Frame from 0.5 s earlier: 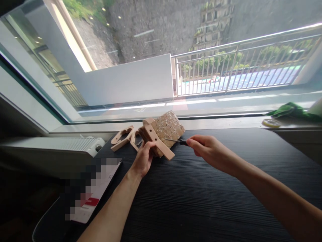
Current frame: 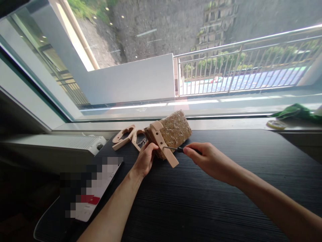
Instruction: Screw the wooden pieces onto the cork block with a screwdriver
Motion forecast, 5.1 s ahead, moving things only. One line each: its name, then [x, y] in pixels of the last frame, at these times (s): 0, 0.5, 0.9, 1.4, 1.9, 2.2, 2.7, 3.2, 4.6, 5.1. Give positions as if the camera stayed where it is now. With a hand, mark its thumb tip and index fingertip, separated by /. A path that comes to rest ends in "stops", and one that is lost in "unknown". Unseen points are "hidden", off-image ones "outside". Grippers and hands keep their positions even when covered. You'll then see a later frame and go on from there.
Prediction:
curved wooden piece with screw holes: [163, 145] [162, 146] [166, 145] [167, 148] [167, 149] [167, 148] [166, 151] stops
black-handled screwdriver: [181, 150] [182, 150] [180, 147] [181, 146] [176, 145] [179, 147] [178, 146] [179, 148] [180, 146] [176, 148]
left hand: [158, 146]/[159, 143] [157, 147]/[158, 144] [165, 145]/[164, 140] [167, 146]/[164, 140] [168, 147]/[164, 140] [168, 147]/[163, 141] [168, 147]/[165, 143] stops
right hand: [185, 149]/[190, 161] [184, 150]/[184, 158] [182, 150]/[179, 146] [182, 150]/[180, 144] [185, 152]/[179, 145] [181, 151]/[179, 146] [184, 151]/[179, 145] [182, 149]/[179, 152] [183, 150]/[181, 147] [185, 154]/[178, 148]

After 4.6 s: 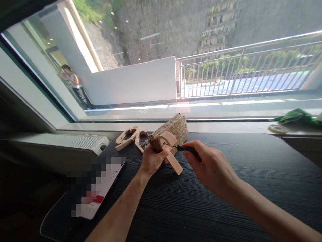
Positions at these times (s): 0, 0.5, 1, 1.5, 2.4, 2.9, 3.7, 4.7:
left hand: [170, 148]/[167, 146] [170, 148]/[168, 146] [170, 148]/[168, 145] [171, 148]/[169, 147] [171, 149]/[169, 147] [171, 149]/[168, 147] [170, 148]/[167, 146] [159, 140]/[160, 138]

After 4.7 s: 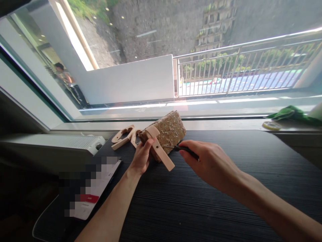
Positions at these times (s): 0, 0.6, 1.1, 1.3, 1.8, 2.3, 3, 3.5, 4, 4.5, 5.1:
black-handled screwdriver: [182, 148] [172, 154] [173, 155] [172, 156] [174, 158] [174, 157] [174, 157] [174, 156] [176, 159] [176, 157] [178, 156]
left hand: [155, 138]/[156, 137] [154, 137]/[158, 137] [157, 138]/[160, 138] [157, 139]/[158, 136] [156, 139]/[157, 137] [157, 139]/[158, 138] [157, 140]/[159, 137] [158, 140]/[159, 139] [163, 144]/[162, 142] stops
right hand: [183, 151]/[178, 148] [176, 159]/[172, 154] [176, 159]/[173, 157] [176, 161]/[174, 160] [178, 162]/[180, 165] [177, 161]/[181, 166] [177, 160]/[180, 164] [177, 161]/[180, 165] [178, 162]/[176, 158] [177, 160]/[176, 158] [179, 158]/[176, 157]

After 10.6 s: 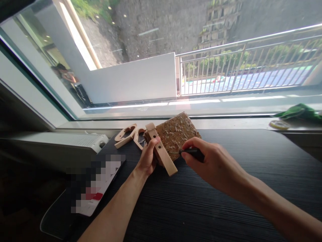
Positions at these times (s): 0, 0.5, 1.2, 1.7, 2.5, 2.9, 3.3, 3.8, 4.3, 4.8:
bark-textured cork block: [173, 136] [175, 137] [176, 138] [173, 135] [175, 136] [175, 137] [175, 137] [166, 130] stops
curved wooden piece with screw holes: [162, 150] [164, 151] [166, 153] [165, 152] [168, 153] [167, 154] [167, 153] [161, 149] stops
black-handled screwdriver: [189, 153] [183, 154] [181, 153] [174, 144] [179, 147] [182, 150] [178, 154] [175, 152] [172, 154] [169, 152]
left hand: [159, 138]/[160, 142] [161, 139]/[161, 144] [164, 140]/[164, 144] [163, 139]/[165, 142] [165, 140]/[167, 143] [166, 141]/[167, 143] [167, 141]/[167, 144] [160, 140]/[159, 139] stops
right hand: [186, 155]/[185, 152] [184, 160]/[179, 154] [183, 159]/[179, 153] [173, 150]/[172, 145] [178, 151]/[178, 146] [181, 153]/[181, 150] [184, 158]/[182, 159] [175, 153]/[174, 152] [175, 158]/[172, 154] [178, 159]/[171, 154]

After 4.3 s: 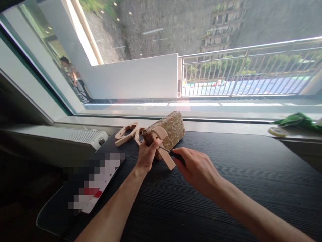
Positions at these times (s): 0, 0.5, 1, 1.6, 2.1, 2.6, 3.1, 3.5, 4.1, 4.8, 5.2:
curved wooden piece with screw holes: [162, 149] [164, 149] [164, 150] [164, 150] [167, 151] [165, 149] [165, 149] [166, 150] [168, 148] [168, 148] [165, 146]
black-handled screwdriver: [174, 155] [171, 153] [178, 153] [179, 156] [181, 155] [181, 153] [176, 152] [181, 150] [179, 152] [180, 151] [180, 148]
left hand: [161, 139]/[160, 140] [163, 140]/[161, 139] [164, 140]/[162, 139] [165, 140]/[163, 140] [166, 140]/[164, 140] [164, 139]/[162, 138] [162, 137]/[162, 137] [163, 138]/[163, 136] [168, 139]/[165, 139] [167, 140]/[165, 138] [165, 138]/[161, 135]
right hand: [177, 159]/[174, 155] [179, 160]/[172, 155] [179, 152]/[175, 153] [178, 158]/[177, 157] [182, 158]/[179, 154] [180, 151]/[180, 152] [179, 158]/[176, 157] [183, 148]/[181, 148] [184, 156]/[177, 152] [184, 154]/[181, 154] [182, 150]/[181, 148]

